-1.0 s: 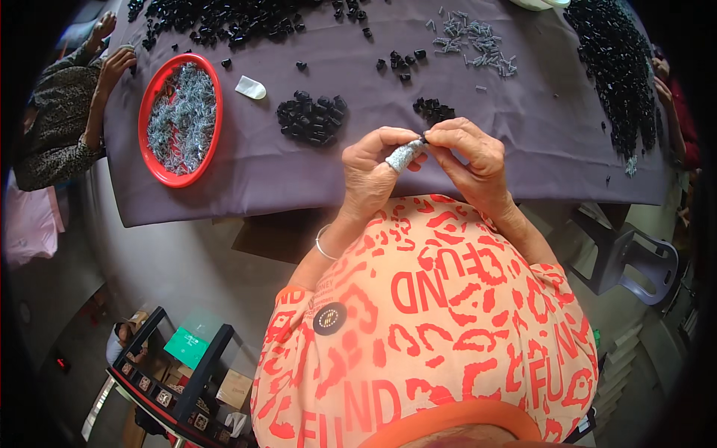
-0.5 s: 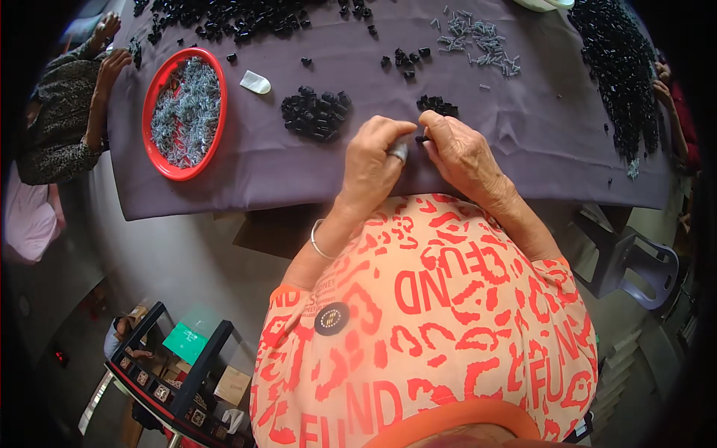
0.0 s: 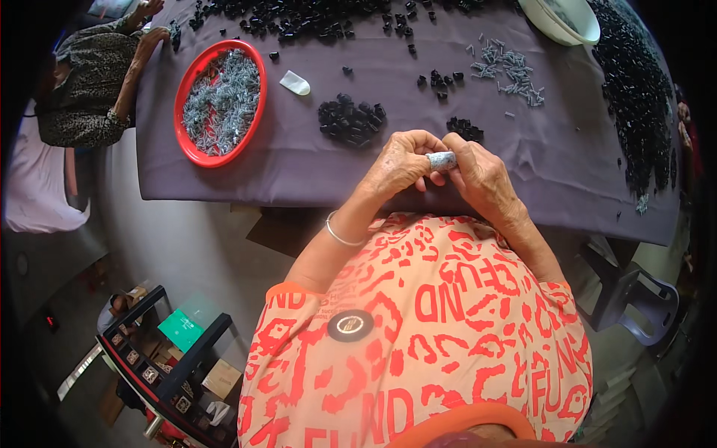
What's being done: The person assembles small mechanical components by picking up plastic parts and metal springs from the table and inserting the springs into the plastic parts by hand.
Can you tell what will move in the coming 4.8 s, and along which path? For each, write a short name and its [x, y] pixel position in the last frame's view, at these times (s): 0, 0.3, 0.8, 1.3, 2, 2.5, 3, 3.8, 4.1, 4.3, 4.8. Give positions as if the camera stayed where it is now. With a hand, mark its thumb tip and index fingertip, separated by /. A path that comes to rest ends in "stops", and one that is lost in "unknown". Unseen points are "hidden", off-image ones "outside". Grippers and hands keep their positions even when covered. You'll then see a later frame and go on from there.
small black plastic part: [458, 76] [458, 76] [458, 76] [458, 76] [458, 76] [458, 76] [458, 85] [457, 100] [440, 110] [439, 120] [441, 133]
left hand: [448, 158]/[446, 154] [450, 157]/[449, 155] [428, 171]/[427, 149] [421, 159]/[426, 154] [417, 126]/[416, 114] [439, 100]/[445, 90] [453, 94]/[457, 82] [444, 99]/[447, 90] [422, 109]/[434, 92] [424, 120]/[433, 102] [416, 141]/[415, 134]
right hand: [452, 166]/[446, 138] [454, 168]/[445, 139] [396, 183]/[391, 141] [458, 112]/[460, 99] [496, 100]/[496, 94] [573, 406]/[555, 431] [588, 377]/[595, 413] [525, 404]/[531, 412] [438, 293]/[446, 282] [462, 217]/[485, 215] [511, 117]/[516, 114]

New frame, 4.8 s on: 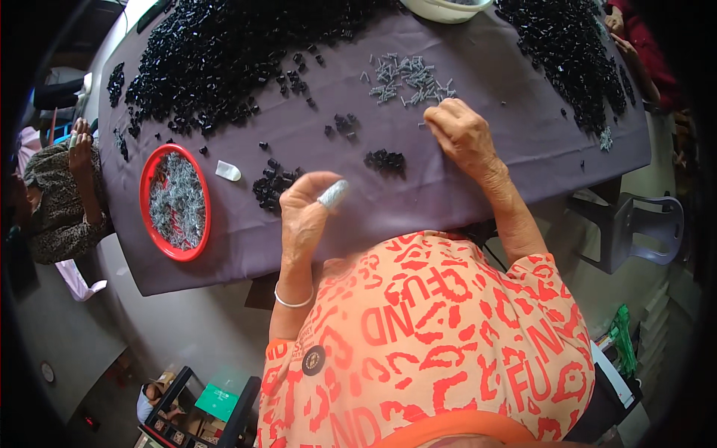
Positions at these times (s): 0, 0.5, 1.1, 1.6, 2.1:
small black plastic part: [360, 174] [367, 183] [374, 194] hidden hidden
small metal spring: hidden [408, 150] [382, 191] [410, 144] [407, 144]
left hand: [342, 188]/[340, 181] [353, 188]/[357, 178] [359, 198]/[365, 188] [345, 148]/[341, 136] [355, 152]/[349, 141]
right hand: [429, 123]/[432, 118] [419, 151]/[416, 147] [397, 191]/[391, 188] [417, 144]/[416, 139] [414, 146]/[413, 141]

